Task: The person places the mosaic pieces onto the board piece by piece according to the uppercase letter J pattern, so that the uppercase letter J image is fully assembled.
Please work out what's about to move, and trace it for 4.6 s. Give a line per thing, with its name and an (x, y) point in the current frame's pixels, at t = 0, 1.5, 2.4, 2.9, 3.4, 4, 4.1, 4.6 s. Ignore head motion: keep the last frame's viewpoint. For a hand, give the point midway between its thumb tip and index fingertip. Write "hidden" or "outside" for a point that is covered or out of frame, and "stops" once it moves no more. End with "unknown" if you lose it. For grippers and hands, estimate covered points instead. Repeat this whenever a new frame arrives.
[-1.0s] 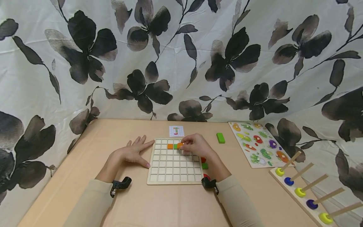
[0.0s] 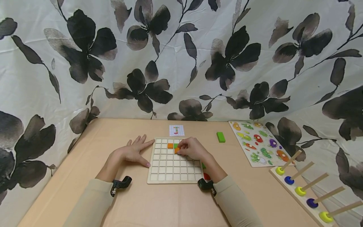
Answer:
right hand: (176, 152) (176, 153) (176, 152) (182, 144) (189, 144) (197, 145) (198, 146) (203, 156)

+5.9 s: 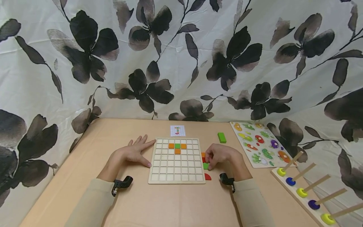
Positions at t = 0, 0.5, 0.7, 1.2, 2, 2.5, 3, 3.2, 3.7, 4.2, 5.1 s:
green square mosaic tile: (206, 166) (206, 166) (206, 167) (206, 167) (205, 162) (201, 157) (197, 154) (195, 153) (191, 150) (184, 150) (178, 153)
right hand: (207, 167) (207, 168) (207, 167) (206, 167) (204, 161) (200, 155) (196, 153) (194, 153) (190, 150) (183, 151) (177, 155)

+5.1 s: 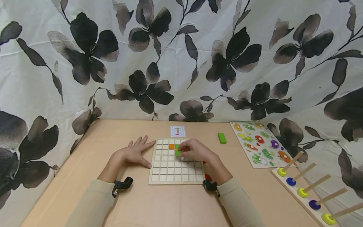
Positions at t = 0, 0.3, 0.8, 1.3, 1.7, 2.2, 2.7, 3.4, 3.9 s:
right hand: (177, 156) (177, 158) (176, 159) (176, 159) (177, 160) (177, 160) (182, 152) (190, 147) (196, 147)

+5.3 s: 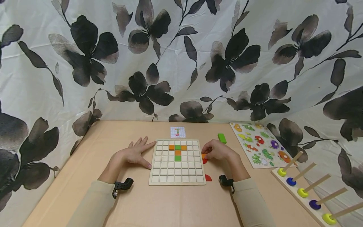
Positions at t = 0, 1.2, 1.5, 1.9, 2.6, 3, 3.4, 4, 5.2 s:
orange square mosaic tile: (204, 156) (203, 153) (204, 152) (204, 152) (200, 150) (196, 149) (192, 150) (185, 154) (179, 163)
right hand: (203, 157) (202, 152) (202, 150) (203, 151) (200, 151) (195, 151) (191, 152) (184, 156) (177, 165)

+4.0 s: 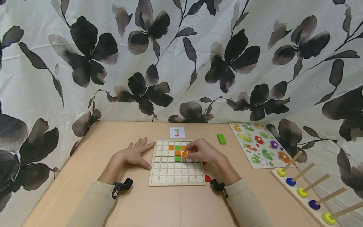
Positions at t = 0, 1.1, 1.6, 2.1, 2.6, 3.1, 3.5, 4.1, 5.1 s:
orange square mosaic tile: (185, 154) (178, 164) stops
right hand: (184, 156) (177, 166) (177, 168) (177, 168) (177, 168) (178, 165) (184, 156) (192, 153) (202, 160)

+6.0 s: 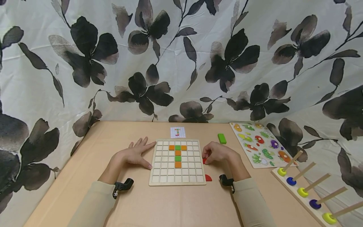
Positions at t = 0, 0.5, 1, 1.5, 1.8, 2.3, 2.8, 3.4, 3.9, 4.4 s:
red quarter-circle mosaic tile: (205, 161) (205, 161) (204, 161) (205, 162) (204, 161) (203, 159) (197, 157) (191, 159) (186, 162) (182, 166)
right hand: (204, 162) (204, 163) (204, 162) (204, 162) (204, 161) (202, 159) (196, 157) (190, 160) (184, 162) (180, 167)

